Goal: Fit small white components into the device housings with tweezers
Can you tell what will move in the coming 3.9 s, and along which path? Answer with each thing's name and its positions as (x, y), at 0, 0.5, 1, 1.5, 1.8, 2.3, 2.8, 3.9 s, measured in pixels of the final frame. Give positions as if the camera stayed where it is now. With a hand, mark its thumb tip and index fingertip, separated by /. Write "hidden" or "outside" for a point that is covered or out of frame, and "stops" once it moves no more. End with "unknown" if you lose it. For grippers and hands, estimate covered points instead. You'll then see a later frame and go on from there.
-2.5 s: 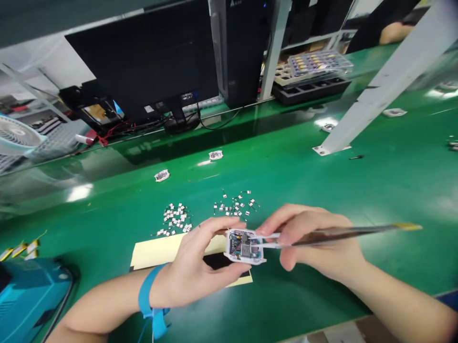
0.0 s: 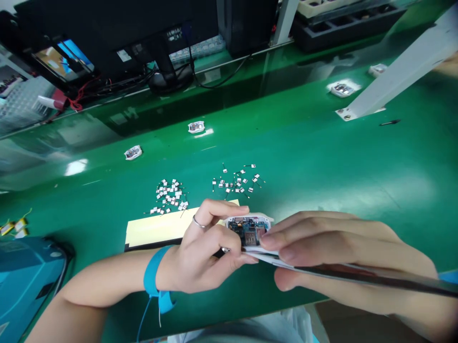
metal tweezers with white tips: (343, 272) (341, 261) (345, 287) (350, 295) (350, 294) (350, 293) (348, 286) (348, 295)
white device housing with circuit board: (248, 233) (246, 238) (246, 237) (248, 238) (249, 238) (250, 240) (249, 240) (250, 247)
left hand: (253, 255)/(238, 257) (257, 274)/(244, 247) (257, 271)/(242, 240) (261, 276)/(245, 242) (261, 279)/(246, 242) (262, 285)/(245, 240) (262, 284)/(245, 237) (259, 286)/(241, 246)
right hand: (281, 280)/(285, 263) (287, 271)/(296, 262) (291, 284)/(287, 280) (284, 287)/(283, 279) (287, 295)/(286, 279) (285, 293)/(290, 280) (295, 279)/(293, 284) (292, 291)/(294, 287)

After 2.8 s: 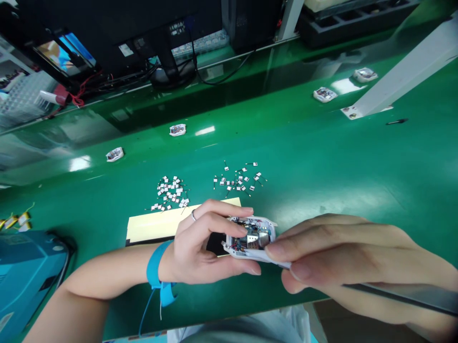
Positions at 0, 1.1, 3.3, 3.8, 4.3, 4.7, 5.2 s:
metal tweezers with white tips: (351, 286) (351, 295) hidden hidden (277, 266) (328, 244) (359, 282)
white device housing with circuit board: (250, 237) (251, 245) (185, 165) (82, 162) stops
white device housing with circuit board: (114, 154) (114, 154) (114, 154) (86, 155) (76, 155) (188, 217) (216, 230)
left hand: (262, 281)/(246, 234) (259, 283)/(242, 244) (199, 184)/(197, 174) (100, 149)/(98, 143) (88, 146)/(83, 139) (214, 220)/(216, 176) (235, 241)/(242, 207)
right hand: (296, 278)/(294, 282) (293, 289)/(295, 286) unknown

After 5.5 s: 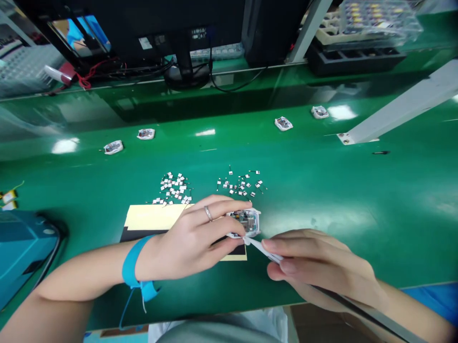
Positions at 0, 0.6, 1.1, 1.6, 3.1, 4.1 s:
metal tweezers with white tips: (336, 296) (342, 280) (344, 274) (358, 271) (356, 287) (382, 291)
white device housing with circuit board: (243, 223) (249, 230) (251, 237) (251, 238) (253, 248) (257, 254)
left hand: (239, 235)/(243, 235) (250, 254)/(236, 249) (252, 261)/(238, 258) (255, 261)/(250, 254) (262, 280)/(251, 249) (263, 279)/(251, 253)
right hand: (273, 268)/(276, 268) (274, 265)/(275, 257) (275, 271)/(280, 262) (277, 265)/(286, 257) (287, 280)/(293, 283) (289, 290)/(302, 280)

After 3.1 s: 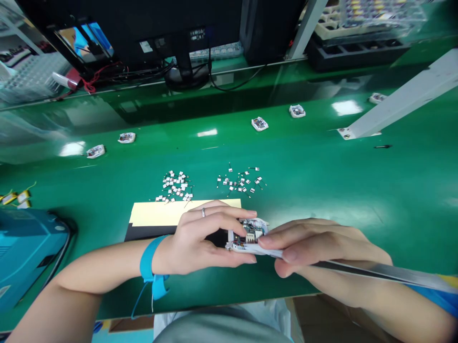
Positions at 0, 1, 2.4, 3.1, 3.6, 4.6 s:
metal tweezers with white tips: (343, 268) (366, 270) hidden hidden (290, 251) (387, 282)
white device housing with circuit board: (248, 235) (250, 239) (114, 138) (119, 142) stops
white device housing with circuit board: (127, 138) (127, 138) (127, 138) (69, 140) outside (256, 215)
left hand: (258, 267)/(247, 238) (258, 266)/(247, 242) (149, 139)/(148, 137) (114, 141)/(111, 138) (131, 135)/(111, 114) (260, 232)/(278, 206)

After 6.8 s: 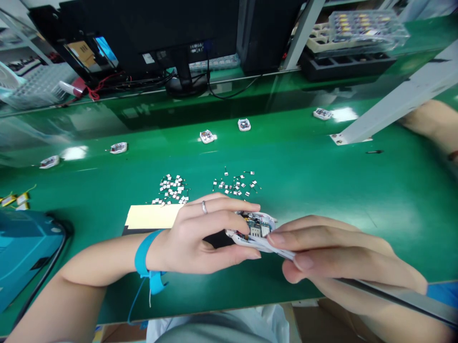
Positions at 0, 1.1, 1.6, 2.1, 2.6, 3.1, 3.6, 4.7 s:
metal tweezers with white tips: (347, 283) (353, 289) (351, 293) (353, 298) (359, 244) (398, 287) (329, 269) (389, 301)
white device housing with circuit board: (253, 231) (254, 234) (253, 235) (254, 237) hidden (156, 126) (145, 132) (145, 132)
white device housing with circuit board: (208, 136) (208, 136) (208, 136) (208, 136) (208, 136) (208, 136) (176, 132) (272, 204)
left hand: (260, 257)/(251, 235) (264, 264)/(257, 235) (261, 265)/(254, 236) (260, 265)/(252, 238) (193, 154)/(189, 150) (158, 137)/(153, 140) (181, 145)/(191, 138) (266, 219)/(263, 220)
right hand: (288, 272)/(296, 270) (289, 277)/(301, 277) (283, 275)/(296, 277) (290, 282)/(301, 284) (284, 234)/(306, 230) (295, 258)/(302, 257) (279, 262)/(279, 256) (296, 255)/(320, 261)

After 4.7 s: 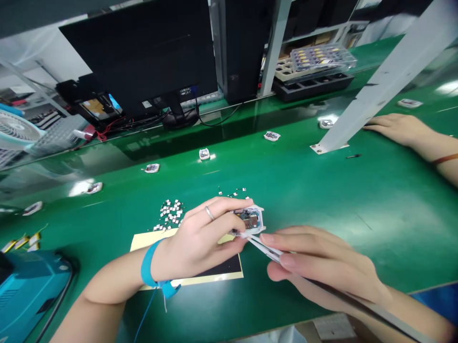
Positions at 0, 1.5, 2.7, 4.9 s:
metal tweezers with white tips: (336, 295) (320, 263) (318, 260) (310, 262)
white device housing with circuit board: (248, 221) (247, 233) (246, 239) (240, 227)
left hand: (247, 235)/(245, 236) (254, 257)/(242, 242) (259, 270)/(245, 243) (253, 251)/(241, 231)
right hand: (272, 265)/(282, 267) (280, 268)/(280, 257) (284, 269)/(280, 257) (282, 260)/(280, 251)

